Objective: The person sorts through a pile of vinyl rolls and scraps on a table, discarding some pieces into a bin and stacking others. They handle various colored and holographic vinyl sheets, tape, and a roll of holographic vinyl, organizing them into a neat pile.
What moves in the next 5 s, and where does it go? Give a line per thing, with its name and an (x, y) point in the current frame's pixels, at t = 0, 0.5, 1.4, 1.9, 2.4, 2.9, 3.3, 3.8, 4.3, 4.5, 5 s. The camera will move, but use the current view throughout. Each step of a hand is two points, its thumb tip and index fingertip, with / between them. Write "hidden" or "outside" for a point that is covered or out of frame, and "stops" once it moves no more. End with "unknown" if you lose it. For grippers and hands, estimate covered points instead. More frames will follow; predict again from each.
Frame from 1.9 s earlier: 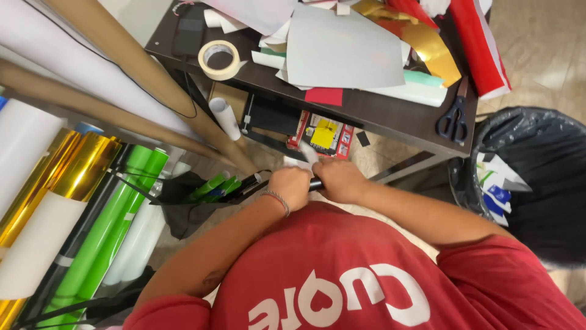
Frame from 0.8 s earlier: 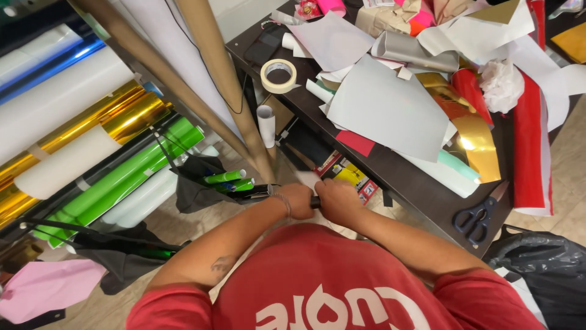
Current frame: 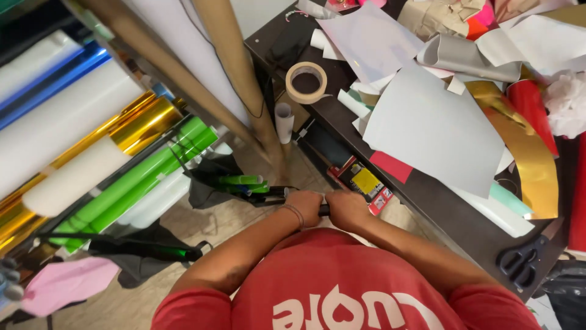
small black vinyl roll: (324, 210) (303, 160) (296, 149) (309, 158) (307, 154) (297, 150) (297, 155) (299, 156) (296, 162) (296, 161) (287, 153)
left hand: (318, 216)/(315, 210) (295, 159)/(293, 162) (289, 148)/(288, 132) (306, 45)/(290, 8) (310, 43)/(282, 12) (290, 148)/(296, 142) (290, 153)/(290, 155) (293, 153)/(292, 154) (291, 165)/(289, 166) (292, 161)/(290, 164) (283, 163)/(287, 162)
right hand: (335, 209)/(332, 206) (309, 162)/(308, 158) (305, 166)/(311, 159) (312, 168)/(319, 166) (309, 161)/(317, 163) (293, 159)/(299, 155) (295, 155)/(300, 156) (297, 158)/(302, 155) (300, 160)/(300, 157) (300, 156)/(298, 155) (285, 140)/(285, 129)

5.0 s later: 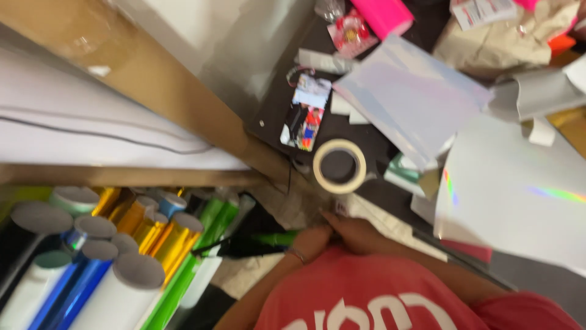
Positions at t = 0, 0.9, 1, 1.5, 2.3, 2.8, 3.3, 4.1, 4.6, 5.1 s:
small black vinyl roll: (333, 237) (334, 226) (330, 223) (344, 230) (367, 191) (376, 200) (391, 274) outside outside (284, 253)
masking tape roll: (339, 166) (344, 189) (337, 194) (352, 209) (359, 168) (348, 164) stops
left hand: (328, 240)/(331, 234) (333, 220)/(344, 206) (331, 229)/(337, 204) (348, 234)/(348, 219) (362, 197)/(366, 181) (396, 217)/(386, 212) (398, 299)/(390, 248) outside outside outside
right hand: (334, 239)/(326, 216) (382, 210)/(386, 200) (387, 229)/(391, 214) (385, 252)/(383, 245) (385, 286)/(379, 274) (398, 269)/(443, 219) (387, 296)/(434, 250) outside outside (276, 248)/(277, 241)

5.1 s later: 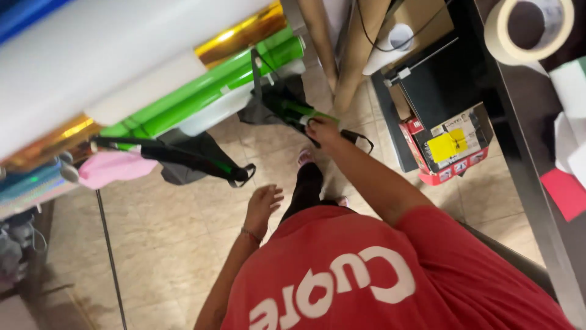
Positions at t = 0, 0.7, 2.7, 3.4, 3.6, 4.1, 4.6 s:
left hand: (274, 185)/(275, 186) (370, 129)/(368, 126) outside outside outside outside outside
right hand: (310, 121)/(312, 116) (435, 180)/(442, 165) outside outside outside outside outside

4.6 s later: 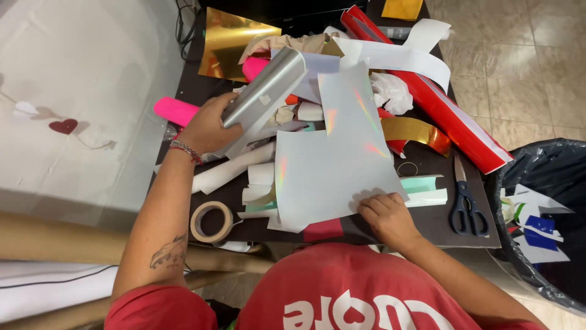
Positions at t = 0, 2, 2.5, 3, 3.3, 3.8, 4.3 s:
large notched holographic sheet: (334, 160) (309, 157) (333, 168) (351, 222) (355, 229) (361, 292) hidden
rectangular holographic sheet with white backing: hidden hidden (326, 136) (345, 214) (355, 212) (353, 308) hidden
silver vinyl roll: (263, 93) hidden hidden (288, 150) stops
left hand: (243, 128)/(239, 95) (269, 168)/(273, 172) (305, 179)/(293, 188) (332, 245)/(327, 246) (332, 247)/(336, 246) outside unknown

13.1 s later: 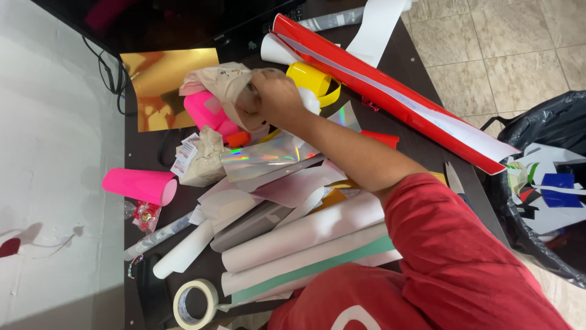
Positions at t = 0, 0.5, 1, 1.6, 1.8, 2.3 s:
large notched holographic sheet: hidden hidden outside (226, 285) (196, 288) (192, 288)
brown paper bag: (229, 92) (232, 95) (235, 158) (259, 154) (217, 176) (218, 184)
patterned holographic vinyl scrap: hidden hidden hidden (335, 63) (321, 75) (310, 48)
right hand: (257, 98)/(259, 86) (255, 96)/(247, 74) (296, 122)/(295, 107) (328, 68)/(336, 53) (351, 33)/(360, 23) (351, 37)/(356, 26)

